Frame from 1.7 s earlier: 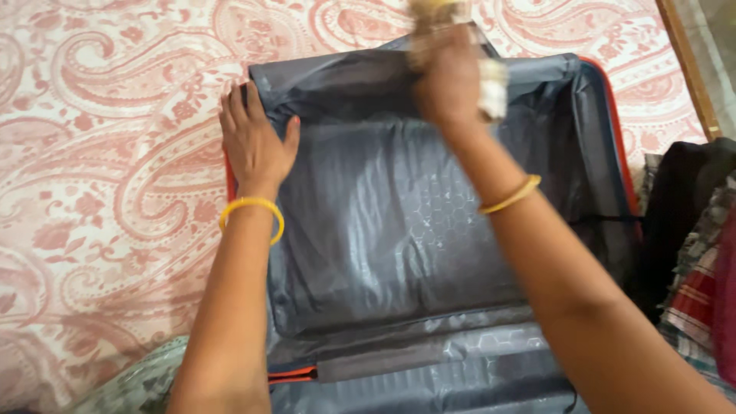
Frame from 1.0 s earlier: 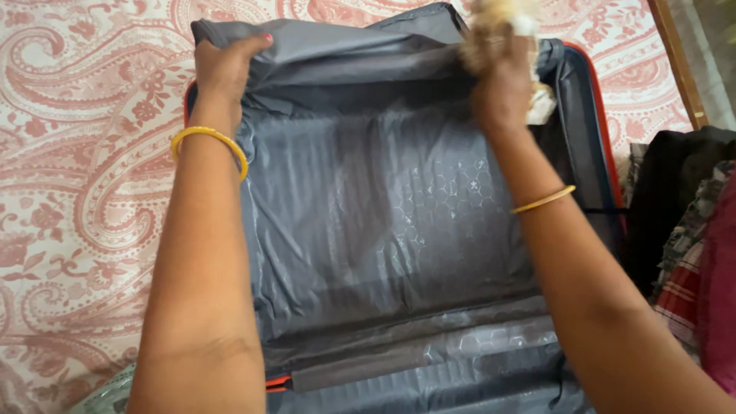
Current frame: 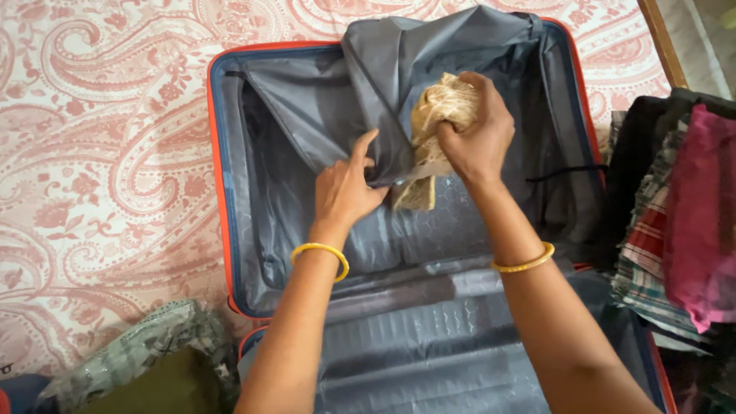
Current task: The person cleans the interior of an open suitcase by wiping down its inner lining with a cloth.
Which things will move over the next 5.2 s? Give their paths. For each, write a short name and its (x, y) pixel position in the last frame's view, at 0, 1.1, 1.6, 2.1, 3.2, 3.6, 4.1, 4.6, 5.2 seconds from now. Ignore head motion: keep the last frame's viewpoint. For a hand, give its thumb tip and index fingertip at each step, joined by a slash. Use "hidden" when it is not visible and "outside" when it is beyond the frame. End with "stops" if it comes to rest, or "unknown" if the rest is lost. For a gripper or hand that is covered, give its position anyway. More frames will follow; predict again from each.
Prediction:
crumpled beige cloth: (439, 127) (424, 93) (376, 140) (456, 193) (345, 227) (367, 163) (451, 209) (486, 147) (380, 198)
grey fabric suitcase divider flap: (385, 98) (367, 130) (373, 130) (393, 147) (389, 139) (387, 143) (394, 155) (390, 152) (401, 150)
left hand: (393, 185)/(379, 141) (377, 190)/(360, 162) (364, 224)/(372, 211) (323, 234)/(304, 201) (306, 229)/(293, 202) (336, 238)/(338, 190) (372, 231)/(354, 192) (411, 230)/(401, 179) (351, 244)/(327, 203)
right hand: (449, 118)/(464, 78) (443, 65)/(458, 35) (369, 149)/(373, 105) (462, 187)/(470, 177) (340, 243)/(324, 229) (363, 182)/(343, 147) (451, 210)/(445, 202) (475, 152)/(471, 141) (391, 210)/(375, 194)

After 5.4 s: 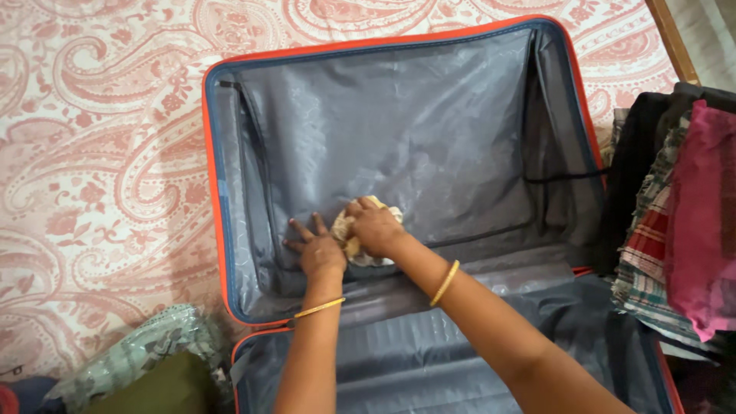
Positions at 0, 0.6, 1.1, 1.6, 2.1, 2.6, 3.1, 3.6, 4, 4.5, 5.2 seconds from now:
crumpled beige cloth: (366, 230) (439, 219) (474, 246) (444, 278) (442, 285) (463, 309) (450, 322) (433, 336) (359, 404) (374, 399) (394, 393)
left hand: (343, 243)/(314, 212) (399, 250)/(393, 218) (426, 259)/(406, 253) (415, 287)/(397, 293) (419, 303)/(407, 296) (407, 326)/(394, 299) (378, 351)/(369, 320) (324, 380)/(323, 338) (322, 371)/(325, 332) (318, 381)/(325, 340) (372, 406)/(363, 367)
right hand: (362, 244)/(351, 234) (450, 231)/(441, 209) (464, 251)/(470, 238) (449, 284)/(453, 268) (454, 315)/(437, 279) (462, 339)/(459, 295) (446, 354)/(457, 313) (427, 370)/(437, 332) (370, 408)/(367, 373) outside outside/(376, 384)

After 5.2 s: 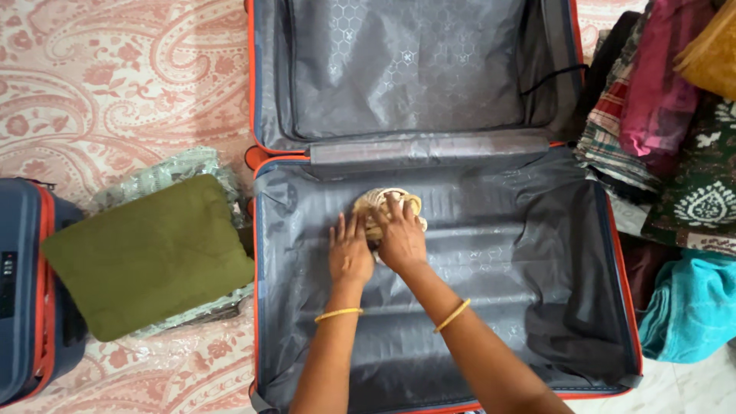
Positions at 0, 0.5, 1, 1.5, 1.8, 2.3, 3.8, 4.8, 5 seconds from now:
crumpled beige cloth: (386, 214) (411, 216) (457, 229) (423, 261) (386, 297) (350, 326) (515, 385) (627, 317) (628, 361)
left hand: (367, 245)/(361, 211) (362, 267)/(361, 227) (339, 292)/(332, 256) (360, 304)/(353, 271) (357, 313)/(357, 290) (327, 351)/(317, 320) (472, 398)/(461, 399) outside/(540, 383) outside/(542, 386)
right hand: (383, 236)/(372, 204) (410, 233)/(403, 218) (444, 256)/(450, 224) (419, 282)/(414, 256) (394, 307)/(381, 292) (348, 358)/(336, 344) (502, 373)/(502, 370) (628, 337)/(624, 322) (630, 392)/(628, 380)

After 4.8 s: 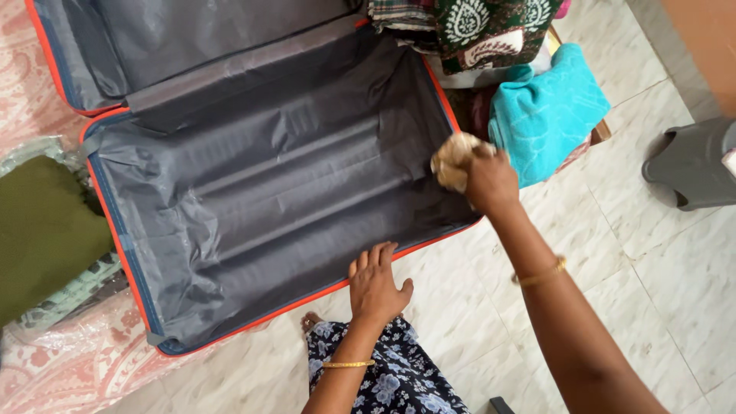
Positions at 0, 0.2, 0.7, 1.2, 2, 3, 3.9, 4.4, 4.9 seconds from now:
crumpled beige cloth: (460, 161) (474, 200) (447, 222) (474, 217) (262, 247) (61, 317) (110, 337) (95, 360) (93, 378)
left hand: (408, 280)/(393, 244) (411, 282)/(394, 245) (433, 249)/(405, 210) (472, 245)/(453, 194) (276, 256)/(252, 233) (130, 323)/(82, 307) (167, 339)/(126, 329) (158, 353)/(113, 341) (186, 307)/(153, 283)
right hand: (466, 178)/(461, 167) (482, 225)/(481, 216) (440, 236)/(439, 226) (483, 224)/(473, 203) (296, 262)/(264, 226) (121, 314)/(60, 307) (159, 342)/(121, 325) (136, 349)/(102, 328) (185, 305)/(161, 271)

